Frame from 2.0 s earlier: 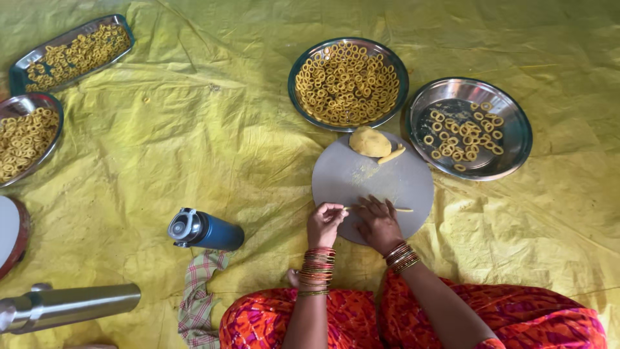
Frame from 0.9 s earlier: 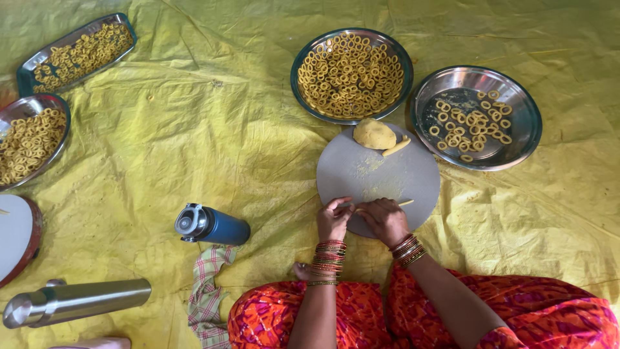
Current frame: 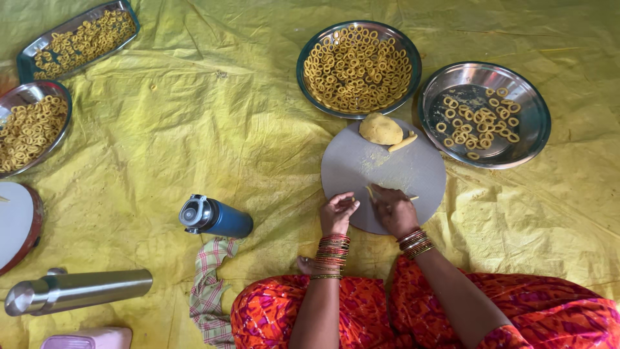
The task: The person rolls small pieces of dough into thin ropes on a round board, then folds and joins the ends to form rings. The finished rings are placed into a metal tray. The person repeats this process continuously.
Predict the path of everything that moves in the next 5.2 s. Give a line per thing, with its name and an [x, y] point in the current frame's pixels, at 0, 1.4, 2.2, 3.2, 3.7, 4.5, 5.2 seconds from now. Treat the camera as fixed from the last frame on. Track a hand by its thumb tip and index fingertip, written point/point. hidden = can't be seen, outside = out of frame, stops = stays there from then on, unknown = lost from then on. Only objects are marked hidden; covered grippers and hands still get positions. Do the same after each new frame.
thin dough rope: [372, 195] [377, 209] [364, 209] [358, 202] [356, 204] [361, 205] [361, 203]
left hand: [357, 204]/[352, 195] [350, 205]/[348, 199] [362, 214]/[361, 206] [351, 205]/[348, 190] [354, 203]/[350, 189] [357, 207]/[356, 188] [358, 208]/[351, 190]
right hand: [382, 204]/[375, 185] [395, 191]/[398, 181] [372, 210]/[369, 204] [367, 208]/[365, 202] [362, 216]/[360, 209] [364, 212]/[363, 205] [364, 209]/[364, 203]

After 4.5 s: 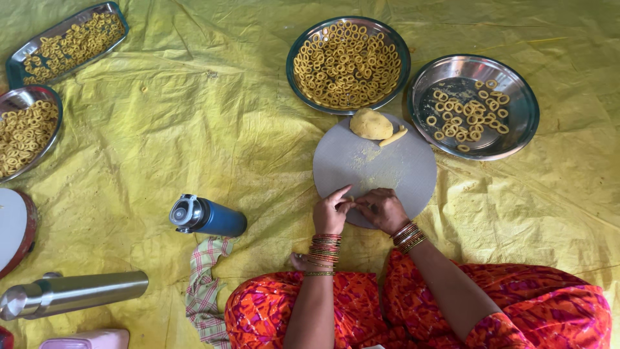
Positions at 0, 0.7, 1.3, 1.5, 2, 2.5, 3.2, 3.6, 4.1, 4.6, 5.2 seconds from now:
thin dough rope: [353, 202] [352, 200] [358, 195] [358, 195] [358, 195] [358, 195] [356, 199] [361, 197] [367, 193] [363, 194] [352, 202]
small dough ring: hidden hidden [352, 201] [350, 200] [360, 204] [403, 164] hidden hidden hidden hidden hidden
left hand: [352, 203]/[350, 185] [353, 204]/[346, 187] [351, 204]/[344, 185] [353, 204]/[345, 188] [354, 204]/[352, 189] [346, 211]/[342, 198] [344, 205]/[341, 192] [355, 207]/[360, 198] [361, 215]/[362, 202] [356, 208]/[358, 197] [348, 200]/[348, 193]
right hand: [358, 208]/[358, 202] [358, 205]/[358, 199] [375, 193]/[369, 178] [373, 196]/[366, 179] [366, 206]/[354, 196] [406, 178]/[409, 165] [370, 208]/[365, 200] [378, 194]/[371, 191] [375, 192]/[370, 185] [378, 190]/[373, 186] [359, 211]/[352, 202]

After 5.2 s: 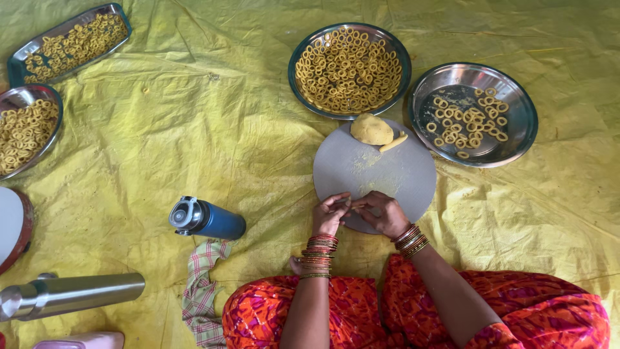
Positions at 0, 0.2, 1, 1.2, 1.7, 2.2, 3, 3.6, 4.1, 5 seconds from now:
thin dough rope: [354, 205] [355, 203] [361, 205] [361, 204] [379, 180] [385, 179] stops
thick dough strip: [393, 143] [393, 143] [393, 143] [393, 143] [393, 143] [393, 143] [393, 143] [395, 146] [390, 161] [368, 250]
small dough ring: hidden hidden hidden hidden [356, 203] [357, 206] [430, 142] hidden hidden hidden
left hand: [348, 202]/[348, 196] [351, 204]/[351, 196] [355, 207]/[351, 197] [355, 207]/[353, 197] [350, 203]/[354, 194] [355, 204]/[356, 197] [348, 198]/[348, 191] [353, 219]/[347, 201] [352, 219]/[349, 204] [358, 240]/[367, 220]
right hand: [359, 214]/[352, 204] [360, 210]/[357, 201] [361, 213]/[356, 202] [363, 212]/[358, 203] [385, 196]/[380, 178] [376, 195]/[370, 180] [450, 161]/[445, 147] [414, 152]/[409, 129] [410, 173]/[411, 156] [378, 234]/[370, 223]

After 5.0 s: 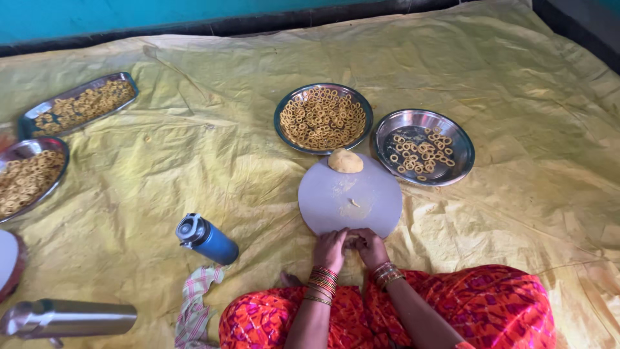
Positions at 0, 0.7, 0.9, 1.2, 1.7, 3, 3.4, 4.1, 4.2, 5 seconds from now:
thick dough strip: [351, 238] [398, 234] [403, 233] [408, 233] [413, 231] hidden hidden hidden hidden hidden
short dough piece: hidden hidden [344, 270] [335, 271] [390, 275] [318, 187] [314, 179] [314, 178] [315, 178] [318, 181]
left hand: [340, 247]/[347, 228] [349, 265]/[350, 256] [343, 262]/[342, 254] [333, 262]/[333, 255] [390, 277]/[392, 270] [318, 179]/[322, 177] [310, 174]/[316, 171] [311, 174]/[317, 172] [311, 175]/[318, 173] [315, 178]/[321, 177]
right hand: [357, 241]/[350, 232] [400, 232]/[397, 222] [400, 234]/[399, 222] [404, 229]/[405, 221] [421, 221]/[406, 222] [382, 207]/[376, 200] [344, 183]/[363, 165] [345, 182]/[371, 167] [354, 169]/[382, 155] [329, 205]/[349, 181]

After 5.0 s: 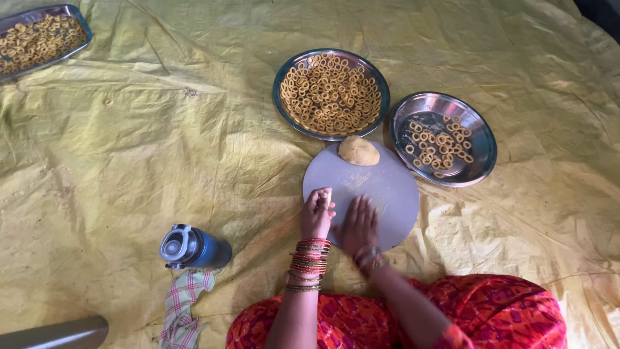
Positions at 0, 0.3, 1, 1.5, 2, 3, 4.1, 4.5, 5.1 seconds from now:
thick dough strip: hidden hidden [359, 215] [368, 205] hidden hidden [380, 188] [362, 217] [362, 215]
right hand: [334, 222]/[360, 196] [355, 188]/[387, 172] [363, 225]/[365, 216] [360, 224]/[372, 199] [337, 223]/[361, 193] [357, 192]/[387, 174] [367, 187]/[400, 173] [339, 250]/[367, 220] [342, 246]/[371, 217]

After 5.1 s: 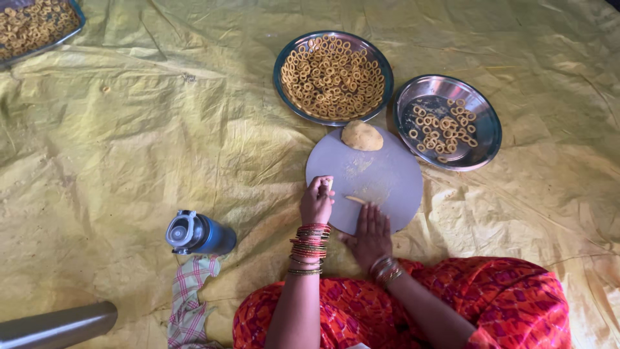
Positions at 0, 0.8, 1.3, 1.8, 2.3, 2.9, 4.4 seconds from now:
thick dough strip: [358, 201] [360, 199] [353, 202] [366, 198] [362, 199] [361, 200] [372, 179]
right hand: [339, 232]/[367, 203] [340, 215]/[365, 187] [336, 232]/[355, 200] [340, 211]/[347, 184] [337, 217]/[341, 190] [333, 229]/[348, 195] [353, 180]/[381, 160]

